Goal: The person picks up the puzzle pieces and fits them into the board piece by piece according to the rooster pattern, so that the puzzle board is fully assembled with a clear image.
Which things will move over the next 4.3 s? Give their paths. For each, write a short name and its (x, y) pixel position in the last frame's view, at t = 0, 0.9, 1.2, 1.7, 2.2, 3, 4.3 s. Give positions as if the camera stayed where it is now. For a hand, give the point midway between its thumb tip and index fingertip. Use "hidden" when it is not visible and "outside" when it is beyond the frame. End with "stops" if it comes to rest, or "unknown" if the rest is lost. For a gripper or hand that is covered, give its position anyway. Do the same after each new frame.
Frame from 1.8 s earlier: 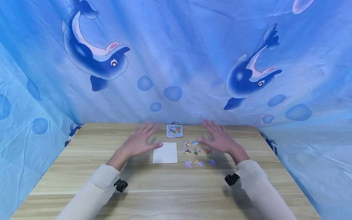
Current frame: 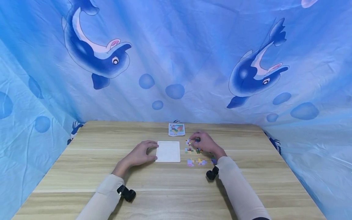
corner puzzle piece with red and yellow spots: (189, 142) (175, 144) (171, 145) (169, 145) stops
right hand: (187, 143) (173, 145) (170, 145) (167, 146) (166, 146) (183, 140) (197, 144)

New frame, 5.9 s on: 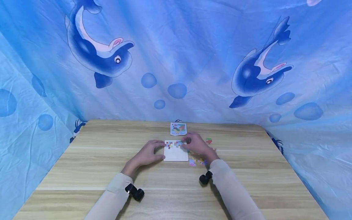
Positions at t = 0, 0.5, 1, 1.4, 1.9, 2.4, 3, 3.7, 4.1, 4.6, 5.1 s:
green and red corner puzzle piece: (209, 141) (209, 141) (209, 141) (209, 141) (209, 141) (209, 141) (209, 141) (209, 141) (210, 140) (206, 140) (199, 141)
right hand: (178, 145) (175, 146) (174, 146) (174, 145) (184, 141) (205, 139) (209, 141) (209, 141) (209, 141) (206, 140) (198, 140)

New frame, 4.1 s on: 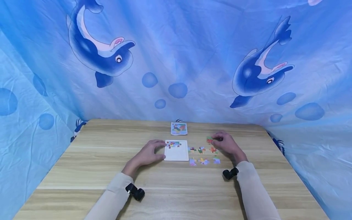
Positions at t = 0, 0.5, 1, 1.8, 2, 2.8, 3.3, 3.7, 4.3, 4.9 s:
green and red corner puzzle piece: (210, 141) (206, 140) (199, 141) (186, 143) (185, 144) stops
right hand: (210, 141) (206, 141) (199, 140) (186, 144) (184, 145) (181, 145) (181, 145) (186, 145) (192, 151) (191, 152)

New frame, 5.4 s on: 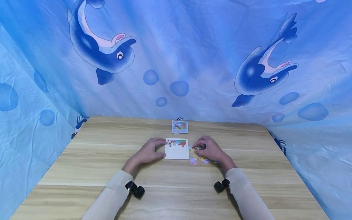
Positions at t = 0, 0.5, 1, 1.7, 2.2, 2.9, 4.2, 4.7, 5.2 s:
blue, green and brown edge puzzle piece: (194, 149) (193, 148) (182, 149) (172, 149) stops
right hand: (192, 151) (191, 150) (181, 151) (171, 149) (170, 149) (169, 149) (166, 149) (165, 149) (175, 148)

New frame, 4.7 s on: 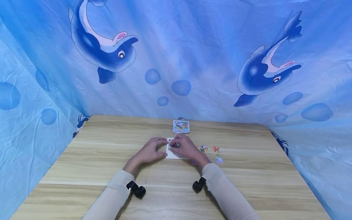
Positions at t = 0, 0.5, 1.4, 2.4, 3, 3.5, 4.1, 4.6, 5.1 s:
multicolored green center puzzle piece: (204, 149) (204, 149) (203, 149) (203, 149) (203, 148) (198, 146) (185, 148) (179, 147) (178, 148)
right hand: (167, 149) (176, 148) (204, 149) (203, 151) (203, 151) (197, 150) (184, 149) (178, 149) (177, 150)

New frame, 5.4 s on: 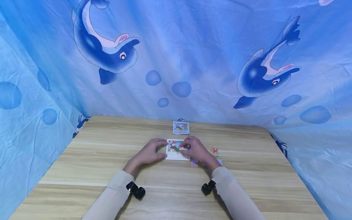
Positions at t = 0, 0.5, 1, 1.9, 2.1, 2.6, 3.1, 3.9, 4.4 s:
right hand: (177, 151) (177, 150) (175, 150) (198, 147) (207, 148) (216, 151) (216, 153) stops

